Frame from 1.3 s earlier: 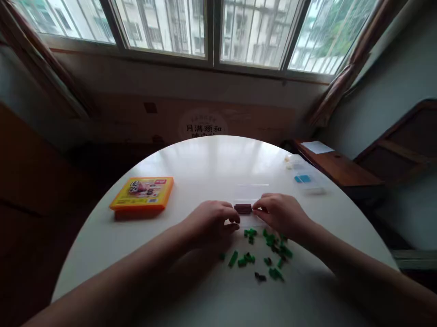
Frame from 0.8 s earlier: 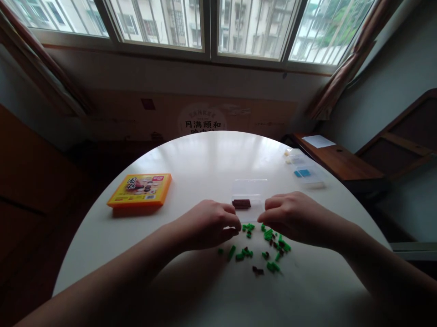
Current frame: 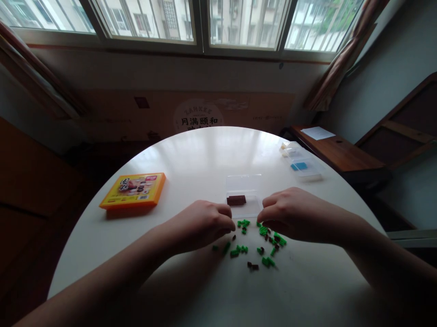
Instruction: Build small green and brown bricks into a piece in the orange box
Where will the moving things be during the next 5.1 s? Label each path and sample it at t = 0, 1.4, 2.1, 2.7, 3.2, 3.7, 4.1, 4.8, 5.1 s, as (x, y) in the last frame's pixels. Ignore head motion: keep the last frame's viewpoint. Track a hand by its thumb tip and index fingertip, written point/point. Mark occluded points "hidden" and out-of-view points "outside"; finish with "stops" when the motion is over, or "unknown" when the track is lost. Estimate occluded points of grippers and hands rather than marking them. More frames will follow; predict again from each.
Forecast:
small brown brick: (234, 237) hidden (238, 222) (240, 218) (244, 207) (248, 204) (246, 204) (243, 204) (243, 203)
left hand: (229, 231)/(234, 236) (217, 232)/(216, 243) (230, 226)/(233, 231) (236, 221)/(238, 222) (231, 207)/(232, 206) (232, 213)/(233, 207) stops
right hand: (268, 224)/(272, 230) (259, 232)/(266, 239) (251, 223)/(245, 226) (247, 220)/(242, 221) (250, 211)/(247, 212) (252, 203)/(249, 206) (249, 203)/(248, 206) stops

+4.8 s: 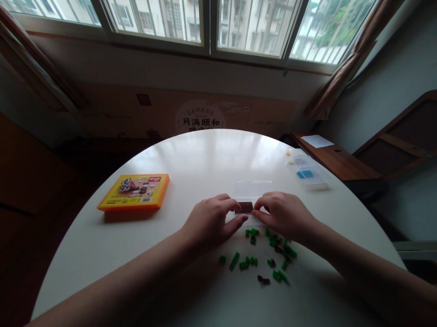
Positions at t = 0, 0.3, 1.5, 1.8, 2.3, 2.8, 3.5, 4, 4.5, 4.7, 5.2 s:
left hand: (245, 218)/(242, 213) (245, 218)/(242, 213) (226, 241)/(221, 245) (227, 240)/(220, 244) (235, 246)/(226, 252) (267, 277)/(256, 280) (261, 274)/(257, 277) (229, 226)/(225, 231) (230, 223)/(223, 229) stops
right hand: (256, 211)/(256, 214) (256, 211)/(255, 214) (303, 247)/(288, 258) (297, 246)/(297, 261) (293, 251)/(296, 264) (284, 245)/(290, 254) (267, 209)/(263, 211) stops

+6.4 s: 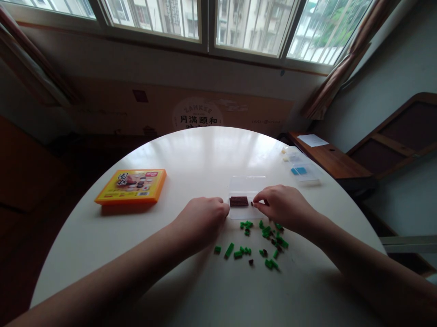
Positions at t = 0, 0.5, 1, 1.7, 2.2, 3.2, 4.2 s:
left hand: (223, 216)/(220, 223) (223, 216)/(220, 222) (219, 217)/(218, 222) (232, 212)/(233, 196) (232, 212)/(233, 196) (233, 213)/(233, 198) (218, 217)/(222, 222)
right hand: (256, 204)/(255, 206) (254, 201)/(252, 204) (254, 200)/(252, 202) (255, 201)/(248, 203) (255, 200)/(247, 201) (254, 202)/(247, 202) (267, 192)/(259, 191)

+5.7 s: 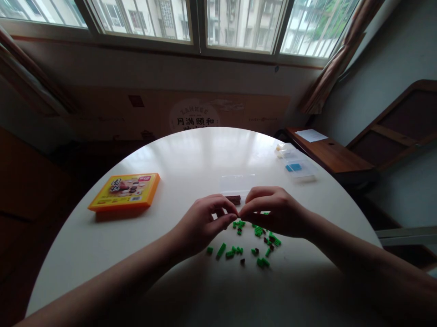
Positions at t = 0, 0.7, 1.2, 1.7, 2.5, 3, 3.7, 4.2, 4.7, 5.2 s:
small brown brick: (238, 215) (245, 198) (244, 200) (242, 200) (239, 199) (239, 198) (239, 198) (239, 198) hidden hidden
left hand: (236, 217)/(236, 218) (223, 204)/(224, 199) (227, 213)/(226, 201) stops
right hand: (246, 222)/(242, 219) (251, 201)/(247, 203) (248, 200)/(245, 202) (248, 198)/(244, 199) (247, 200)/(241, 200) (247, 200)/(240, 200) (246, 199)/(240, 199) (254, 197)/(248, 198) (274, 215)/(266, 225) (272, 216)/(263, 226)

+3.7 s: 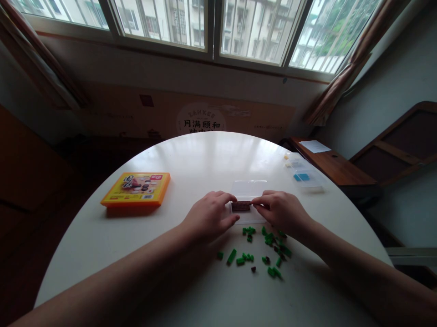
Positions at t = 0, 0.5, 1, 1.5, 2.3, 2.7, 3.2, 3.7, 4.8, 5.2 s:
small brown brick: (253, 269) (253, 269) (253, 269) (253, 269) (249, 235) (239, 217) (235, 210) (238, 213) stops
small brown brick: hidden hidden hidden hidden (276, 222) (275, 224) (269, 220) (257, 212) stops
left hand: (238, 218)/(237, 204) (238, 216)/(237, 205) (236, 211)/(228, 212) (256, 264)/(256, 267) (251, 236)/(250, 238) (239, 216)/(238, 217) (235, 209)/(233, 212) (237, 212)/(236, 215) stops
right hand: (257, 205)/(250, 203) (266, 203)/(259, 204) (286, 222)/(278, 232) (284, 224)/(274, 233) (287, 221)/(277, 227) (286, 221)/(275, 227) (276, 220)/(271, 226) (262, 211)/(259, 217) (260, 212)/(257, 214) (259, 211)/(257, 213)

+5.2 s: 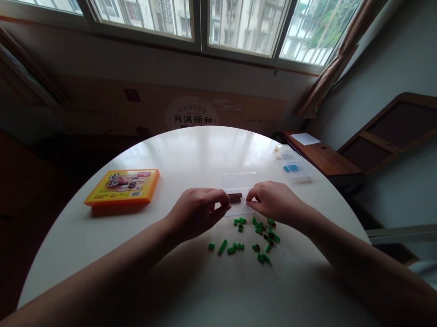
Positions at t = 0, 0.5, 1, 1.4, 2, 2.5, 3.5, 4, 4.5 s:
small brown brick: (229, 206) (229, 206) (229, 208) (229, 209) (229, 211) (229, 211) (234, 204) stops
left hand: (226, 205)/(226, 208) (226, 205)/(226, 208) (227, 207)/(227, 209) (224, 212)/(227, 216) (223, 213)/(228, 217) (223, 214)/(227, 218) (232, 205)/(237, 198) (236, 211)/(242, 194) (235, 206)/(239, 190)
right hand: (249, 203)/(247, 205) (249, 199)/(248, 201) (253, 199)/(247, 200) (257, 199)/(246, 202) (253, 198)/(242, 199) (253, 199)/(241, 199) (254, 197)/(243, 195) (244, 209)/(236, 207) (246, 207)/(239, 206)

